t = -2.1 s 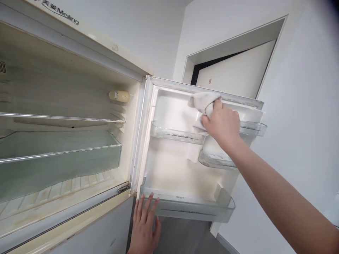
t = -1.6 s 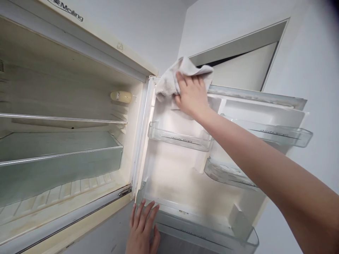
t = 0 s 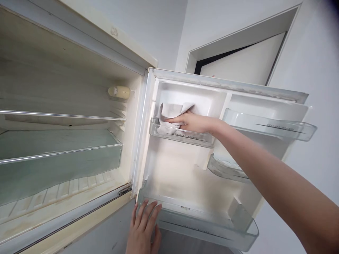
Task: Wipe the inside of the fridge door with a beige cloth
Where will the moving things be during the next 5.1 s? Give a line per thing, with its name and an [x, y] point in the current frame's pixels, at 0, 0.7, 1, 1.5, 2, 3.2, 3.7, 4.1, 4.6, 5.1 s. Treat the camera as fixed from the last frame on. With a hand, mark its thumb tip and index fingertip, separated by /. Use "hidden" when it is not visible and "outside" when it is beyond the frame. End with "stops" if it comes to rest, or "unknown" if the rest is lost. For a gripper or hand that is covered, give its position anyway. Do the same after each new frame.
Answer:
beige cloth: [172, 117] [178, 117] [194, 104] [193, 103] [185, 124] [158, 118] [189, 124] [186, 128] [182, 133] [154, 136]
right hand: [183, 126]/[165, 121] [189, 125]/[170, 120] [197, 112]/[185, 102] [199, 110]/[192, 103] [190, 118]/[194, 120] [165, 121]/[162, 129] [202, 126]/[207, 133] unknown

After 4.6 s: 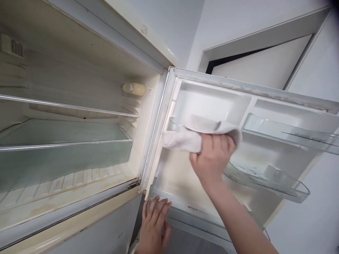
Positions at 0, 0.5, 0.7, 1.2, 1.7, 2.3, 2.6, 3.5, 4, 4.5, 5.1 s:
beige cloth: [200, 134] [173, 135] [216, 139] [210, 167] [180, 148] [214, 157] [184, 147] [273, 187] [281, 74] [277, 92] [248, 107]
white fridge door with clear shelves: [225, 159] [221, 159] [221, 157] [221, 158] [222, 162] [223, 161] [223, 162] [217, 159] [214, 157] stops
left hand: [159, 220]/[170, 204] [158, 219]/[170, 204] [159, 219]/[171, 204] [161, 222]/[172, 205] [160, 221]/[170, 205] [160, 222]/[171, 205] [163, 223]/[170, 206] [161, 218]/[170, 203] [161, 214]/[168, 201] stops
right hand: [197, 144]/[196, 131] [181, 143]/[174, 135] [210, 152]/[207, 139] [197, 164]/[225, 155] [171, 137]/[175, 135] [200, 144]/[198, 139] [174, 134]/[171, 132] [291, 182]/[268, 169] [303, 83]/[273, 87] [260, 97]/[257, 99] [262, 108]/[252, 94]

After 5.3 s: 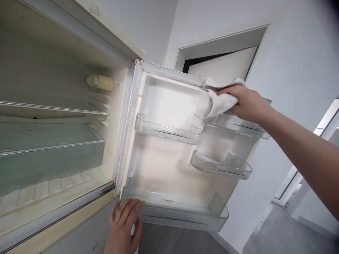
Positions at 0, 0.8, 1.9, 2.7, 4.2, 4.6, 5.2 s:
beige cloth: [220, 99] [244, 107] [232, 114] [227, 110] outside [269, 120] [219, 139]
left hand: [136, 217]/[143, 202] [136, 217]/[143, 203] [135, 218]/[141, 204] [142, 219]/[142, 204] [141, 217]/[141, 204] [140, 215]/[143, 203] [142, 214]/[146, 200]
right hand: [226, 107]/[217, 96] [251, 116]/[248, 113] [234, 122]/[233, 121] [230, 118]/[232, 120] outside [237, 132]/[256, 112] [225, 141]/[223, 149]

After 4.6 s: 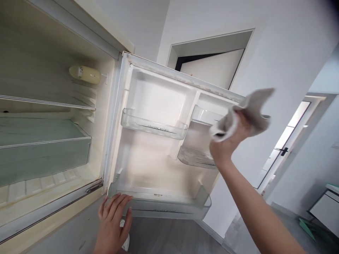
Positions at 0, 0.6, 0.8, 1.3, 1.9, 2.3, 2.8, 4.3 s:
beige cloth: [245, 117] [205, 135] [212, 138] [216, 139] [201, 135] [192, 141] [209, 144] [194, 143]
right hand: [218, 128]/[234, 110] [210, 137]/[208, 144] [223, 141]/[216, 146] [225, 145]/[214, 144] [203, 139]/[195, 139] [195, 141]/[187, 139] [218, 145]/[218, 146] [192, 141]/[186, 138]

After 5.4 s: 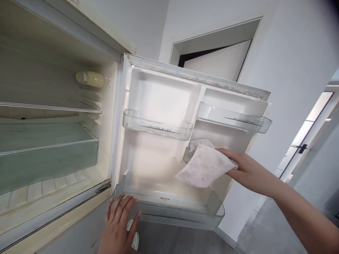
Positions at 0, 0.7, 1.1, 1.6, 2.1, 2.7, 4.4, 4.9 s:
beige cloth: [204, 165] [202, 147] [204, 145] [217, 145] [201, 147] [199, 147] hidden hidden
right hand: [217, 163]/[206, 154] [214, 137]/[205, 134] [220, 139]/[207, 136] [235, 145]/[222, 141] [216, 151]/[219, 159] [216, 139]/[215, 144] unknown

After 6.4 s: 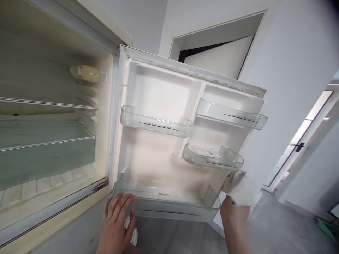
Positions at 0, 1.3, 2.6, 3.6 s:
beige cloth: hidden [236, 190] [243, 185] [177, 196]
left hand: [130, 212]/[134, 198] [131, 212]/[135, 197] [132, 212]/[136, 197] [131, 218]/[134, 200]

